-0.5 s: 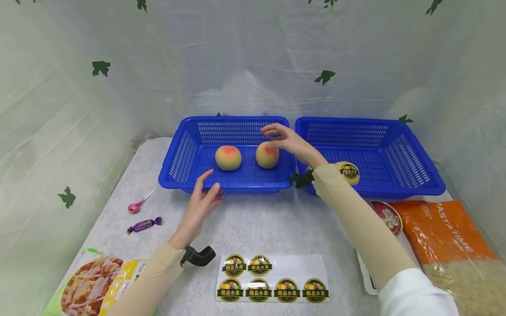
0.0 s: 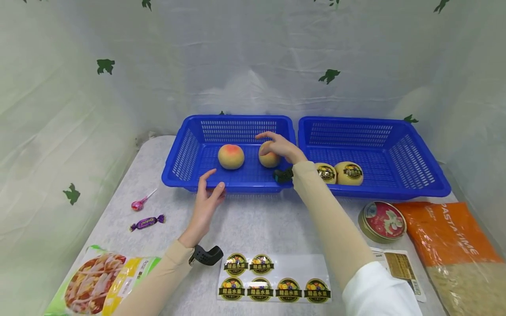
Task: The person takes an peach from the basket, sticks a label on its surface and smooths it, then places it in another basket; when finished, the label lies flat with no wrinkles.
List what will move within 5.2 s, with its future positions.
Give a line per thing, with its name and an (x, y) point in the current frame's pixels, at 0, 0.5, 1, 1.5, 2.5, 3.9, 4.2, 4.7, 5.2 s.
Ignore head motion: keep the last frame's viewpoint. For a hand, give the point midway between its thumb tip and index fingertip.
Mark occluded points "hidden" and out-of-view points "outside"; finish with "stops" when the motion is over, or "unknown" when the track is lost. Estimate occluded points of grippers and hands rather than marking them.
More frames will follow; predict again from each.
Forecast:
yellow-pink peach: (270, 155) (265, 155) (262, 149) (260, 141) (288, 210) (287, 221) stops
left hand: (212, 177) (212, 177) (212, 177) (213, 177) (213, 177) (246, 252) (247, 288) (246, 293) (246, 295)
right hand: (251, 145) (249, 153) (250, 145) (252, 133) (284, 203) (274, 222) (260, 256) (261, 280) (259, 278)

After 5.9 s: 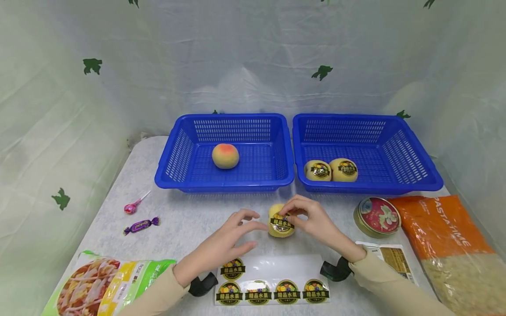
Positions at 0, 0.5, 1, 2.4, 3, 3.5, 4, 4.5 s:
left hand: (256, 237) (274, 220) (273, 219) (271, 213) (273, 218) (270, 215) (268, 213) (273, 222)

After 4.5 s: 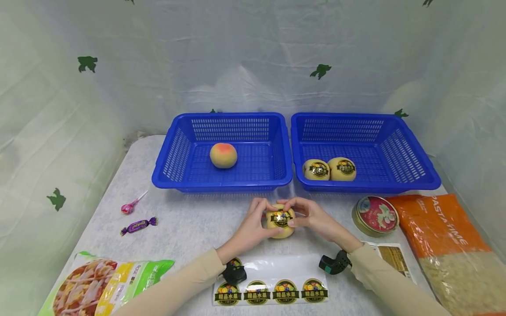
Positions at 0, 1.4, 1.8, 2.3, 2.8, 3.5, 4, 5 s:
yellow-pink peach: (280, 221) (281, 223) (281, 223) (281, 224) (281, 224) (310, 177) (319, 138) (316, 149)
round black-and-gold label: (281, 218) (282, 217) (282, 219) (284, 218) (282, 219) (307, 172) (319, 132) (318, 143)
left hand: (271, 221) (268, 211) (269, 210) (276, 212) (283, 220) (309, 174) (319, 132) (312, 142)
right hand: (278, 217) (277, 209) (272, 206) (285, 204) (341, 192) (392, 184) stops

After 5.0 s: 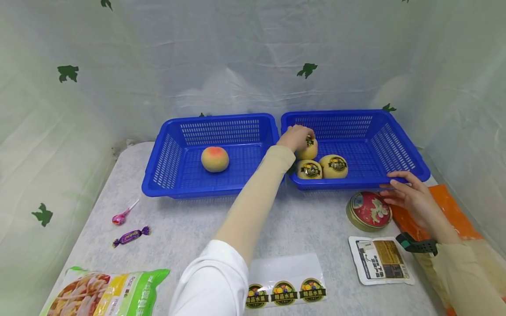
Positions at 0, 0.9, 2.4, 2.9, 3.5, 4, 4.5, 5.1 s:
yellow-pink peach: (214, 159) (214, 159) (214, 159) (214, 159) (214, 158) (225, 153) (217, 138) (245, 153)
left hand: (302, 141) (277, 135) (196, 185) stops
right hand: (382, 179) (383, 179) (224, 145) (199, 145) (203, 160) (214, 149) (209, 130) (244, 143)

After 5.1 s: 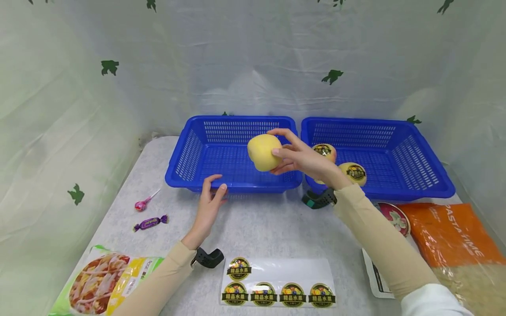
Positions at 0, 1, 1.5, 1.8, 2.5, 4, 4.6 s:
yellow-pink peach: (265, 152) (289, 220) stops
round black-and-gold label: (239, 269) (239, 269) (239, 269) (239, 269) (239, 273) (294, 219) (291, 217)
left hand: (216, 180) (217, 180) (226, 196) (234, 265) (236, 298) (272, 224) (285, 219)
right hand: (265, 142) (287, 212) (290, 215) (277, 223) (239, 276) (290, 210) (289, 212)

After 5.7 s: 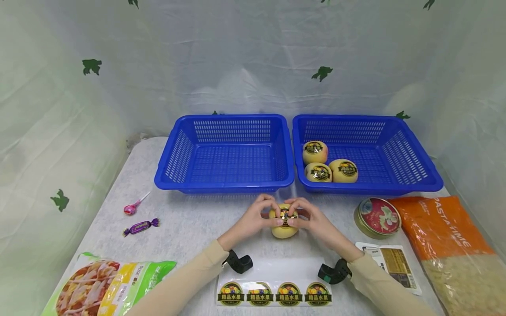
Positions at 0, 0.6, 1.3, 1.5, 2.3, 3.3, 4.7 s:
right hand: (281, 217) (282, 214) (282, 212) (280, 211) (281, 205) (283, 206) (283, 218)

